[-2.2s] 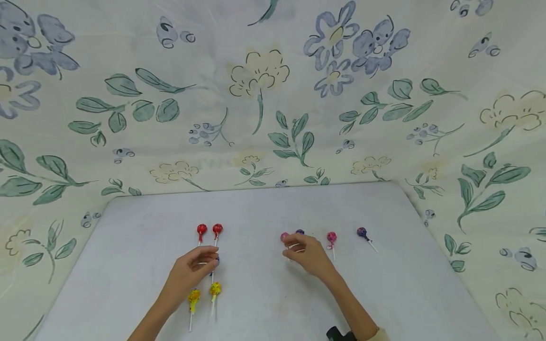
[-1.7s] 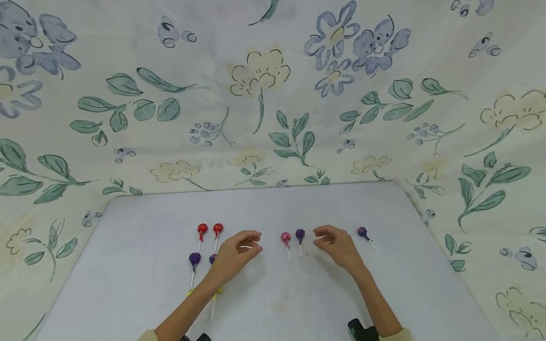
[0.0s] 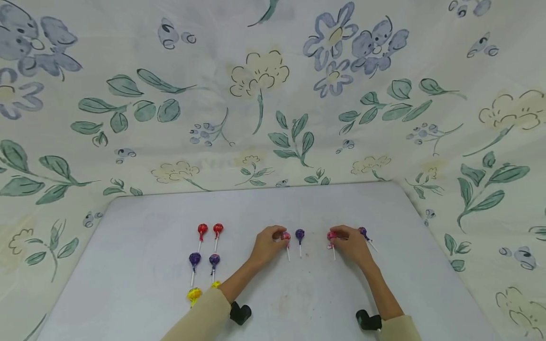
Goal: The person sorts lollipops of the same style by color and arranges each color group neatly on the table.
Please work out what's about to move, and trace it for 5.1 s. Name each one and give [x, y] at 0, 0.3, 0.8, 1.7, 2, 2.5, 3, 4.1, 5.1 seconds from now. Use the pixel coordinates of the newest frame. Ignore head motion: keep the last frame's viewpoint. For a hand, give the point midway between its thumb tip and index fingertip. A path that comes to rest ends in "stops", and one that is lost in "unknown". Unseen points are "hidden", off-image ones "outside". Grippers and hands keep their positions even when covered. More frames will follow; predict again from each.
pink lollipop: [287, 242] [286, 241] [272, 233] [246, 229] stops
pink lollipop: [331, 241] [331, 241] [331, 240] [331, 241] [330, 240] [321, 238] [282, 230] [254, 229] [253, 228]
left hand: [273, 235] [274, 235] [260, 226] [234, 222] stops
right hand: [317, 234] [316, 234] [316, 234] [316, 234] [316, 234] [305, 231] [269, 223] [242, 222] [241, 221]

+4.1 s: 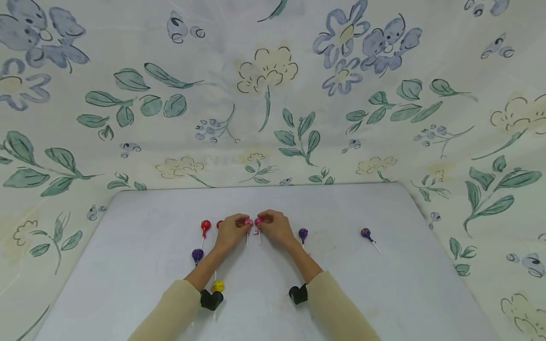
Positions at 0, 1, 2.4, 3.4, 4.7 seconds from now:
left hand: [236, 221] [237, 220] [264, 224] [286, 228] [291, 230]
right hand: [245, 220] [244, 219] [292, 213] [347, 223] [352, 231]

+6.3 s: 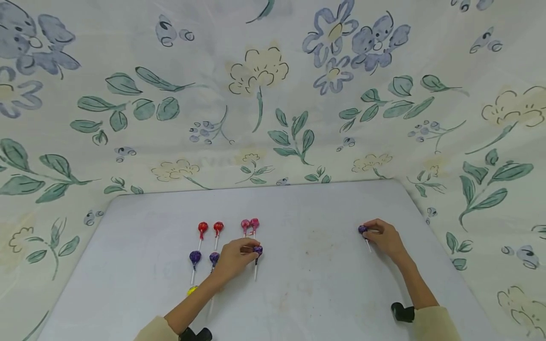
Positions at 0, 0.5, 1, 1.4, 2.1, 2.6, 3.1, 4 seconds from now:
purple lollipop: [258, 256] [242, 260] [240, 259] [240, 259] [240, 259] [240, 260] [240, 259] hidden
purple lollipop: [364, 234] [364, 234] [365, 234] [362, 235] [319, 237] [290, 248] [264, 257] hidden
left hand: [246, 249] [231, 252] stops
right hand: [348, 229] [348, 228] [349, 229] [346, 229] [303, 230] [275, 240] [249, 249] unknown

